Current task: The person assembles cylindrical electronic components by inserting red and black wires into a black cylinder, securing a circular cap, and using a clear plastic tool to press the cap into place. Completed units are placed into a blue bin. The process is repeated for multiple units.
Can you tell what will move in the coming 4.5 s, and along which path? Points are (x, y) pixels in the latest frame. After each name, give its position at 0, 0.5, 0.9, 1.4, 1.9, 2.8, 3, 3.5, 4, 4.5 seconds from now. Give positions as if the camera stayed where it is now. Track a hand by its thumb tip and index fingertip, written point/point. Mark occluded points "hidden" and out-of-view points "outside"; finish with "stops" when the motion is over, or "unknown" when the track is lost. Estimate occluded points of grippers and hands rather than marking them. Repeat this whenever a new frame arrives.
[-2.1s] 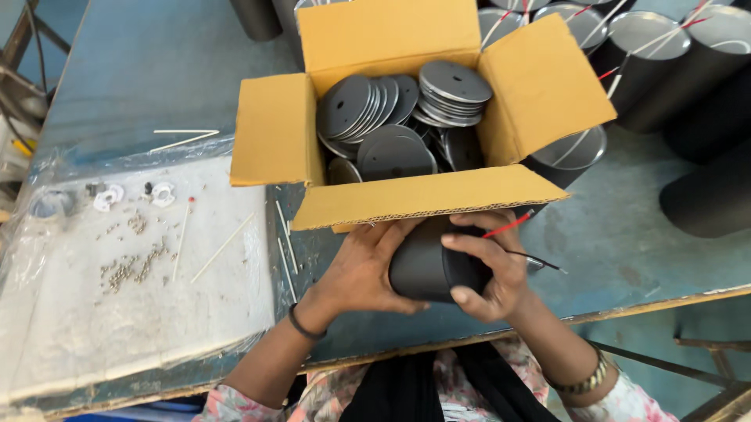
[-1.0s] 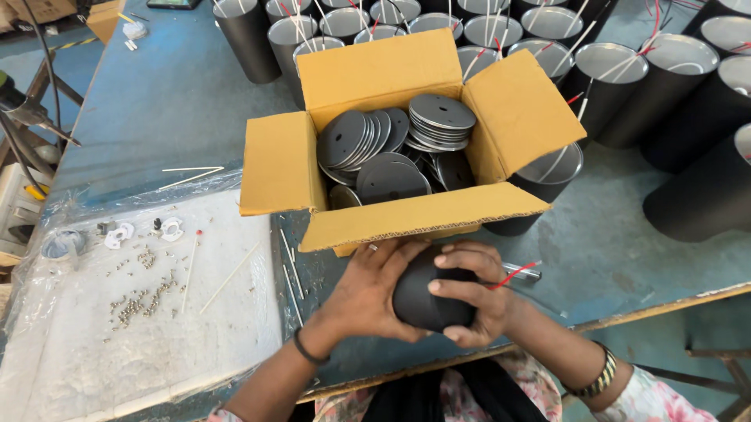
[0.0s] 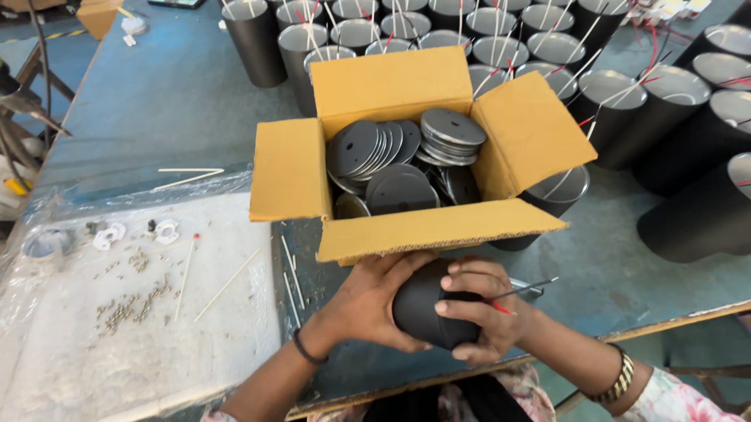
black cylinder with cap and wires: (434, 302) (442, 303) (436, 310) (435, 314) (398, 319) (419, 312) (418, 326) (419, 333) stops
clear plastic bar tool: (526, 287) (526, 287) (510, 283) (493, 279) (480, 276) (496, 305) (498, 334) (500, 325) (491, 322) (495, 347)
left hand: (425, 348)/(432, 256) (436, 344)/(421, 256) (453, 345)/(450, 272) (463, 350)/(463, 281) (412, 356)/(371, 278) (451, 355)/(426, 281) (445, 371)/(433, 298) (442, 372)/(432, 308) stops
right hand: (454, 355)/(444, 307) (464, 334)/(454, 281) (494, 328)/(489, 281) (507, 312)/(499, 280) (511, 297)/(516, 270) (504, 348)/(502, 309) (502, 382)/(499, 338) (503, 381)/(507, 325) (492, 366)/(500, 314) (493, 341)/(505, 321)

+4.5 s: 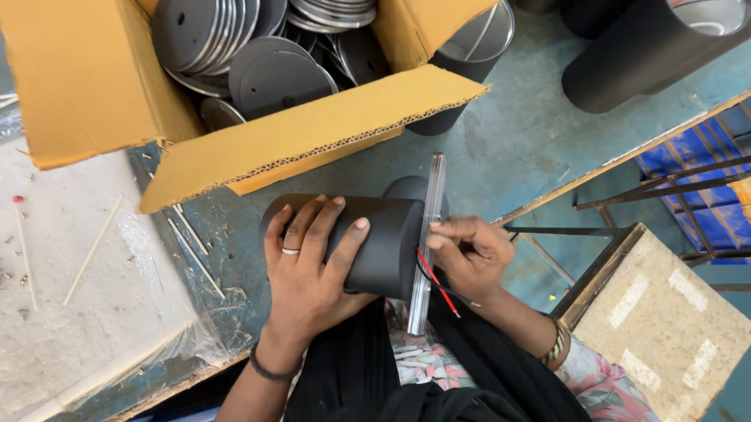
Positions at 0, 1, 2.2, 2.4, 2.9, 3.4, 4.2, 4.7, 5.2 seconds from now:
black cylinder with cap and wires: (346, 244) (344, 236) (335, 224) (334, 221) (340, 239) outside outside hidden hidden
black cylinder with wires: (648, 53) (648, 53) (648, 53) (648, 53) (648, 53) (648, 53) (648, 53) (648, 53) (605, 115)
clear plastic bar tool: (427, 243) (388, 212) (348, 254) (353, 203) (375, 228) (348, 193) (347, 221) (326, 225) (326, 225)
left hand: (383, 277)/(362, 221) (384, 269)/(327, 206) (355, 259)/(300, 196) (358, 254)/(301, 192) (375, 269)/(326, 216) outside outside unknown
right hand: (427, 233)/(436, 211) (398, 237)/(424, 171) (368, 243)/(381, 201) (363, 227)/(392, 197) (396, 245)/(406, 208) (391, 183)/(386, 156) (388, 209)/(382, 188) (597, 112)/(624, 102) (579, 168)/(629, 162)

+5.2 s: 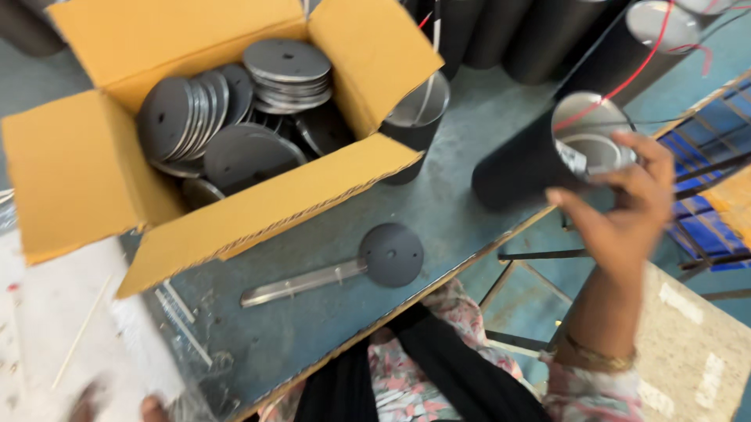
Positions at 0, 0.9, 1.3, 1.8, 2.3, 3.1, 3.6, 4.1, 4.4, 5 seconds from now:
black cylinder with wires: (552, 152) (277, 347) (241, 337) (261, 356) (263, 352) (260, 364) (283, 328) (285, 296) (286, 306) (282, 317)
black circular cap: (391, 254) (391, 254) (391, 254) (409, 257) (322, 282) (273, 349) (269, 334) (305, 288) (308, 302) (315, 319)
right hand: (542, 199)/(585, 190) (327, 23)/(332, 21) (459, 276)/(428, 244) (417, 291)/(394, 235) (412, 282)/(332, 230) (315, 372)/(257, 331) (310, 368)/(239, 337) (323, 331)/(284, 287) (326, 348)/(286, 300) (335, 377)/(299, 327)

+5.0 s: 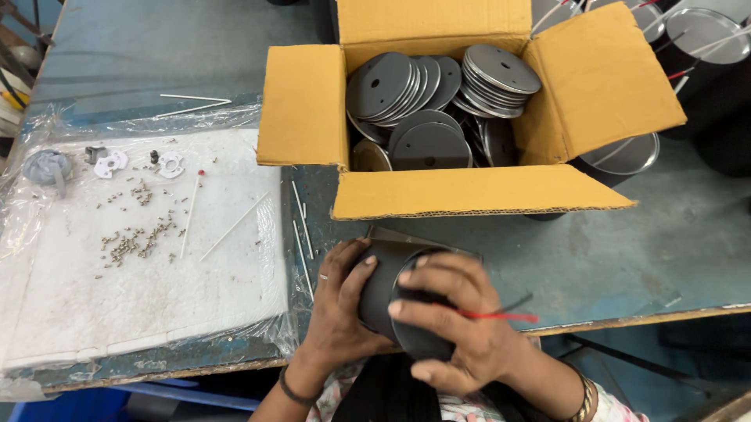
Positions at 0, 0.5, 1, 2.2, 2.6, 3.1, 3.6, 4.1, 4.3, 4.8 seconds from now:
black cylinder with wires: (393, 291) (397, 291) (394, 288) (407, 291) (410, 288) (418, 282) (434, 276) (447, 251) (438, 260) (408, 291)
black circular cap: (425, 307) (427, 308) (429, 300) (445, 302) (453, 299) (462, 287) (474, 284) (488, 253) (482, 258) (475, 285)
left hand: (413, 330)/(373, 259) (407, 321)/(374, 252) (409, 320)/(376, 253) (426, 327)/(386, 261) (435, 323)/(389, 259) (440, 312)/(398, 256) (444, 305)/(414, 226) (450, 280)/(419, 213) (451, 298)/(407, 243) (150, 309)/outside
right hand: (413, 368)/(399, 307) (412, 369)/(401, 310) (406, 347)/(400, 287) (417, 345)/(419, 282) (423, 340)/(424, 274) (436, 323)/(441, 261) (454, 323)/(454, 259) (465, 288)/(469, 227) (465, 297)/(464, 234) (454, 336)/(447, 267)

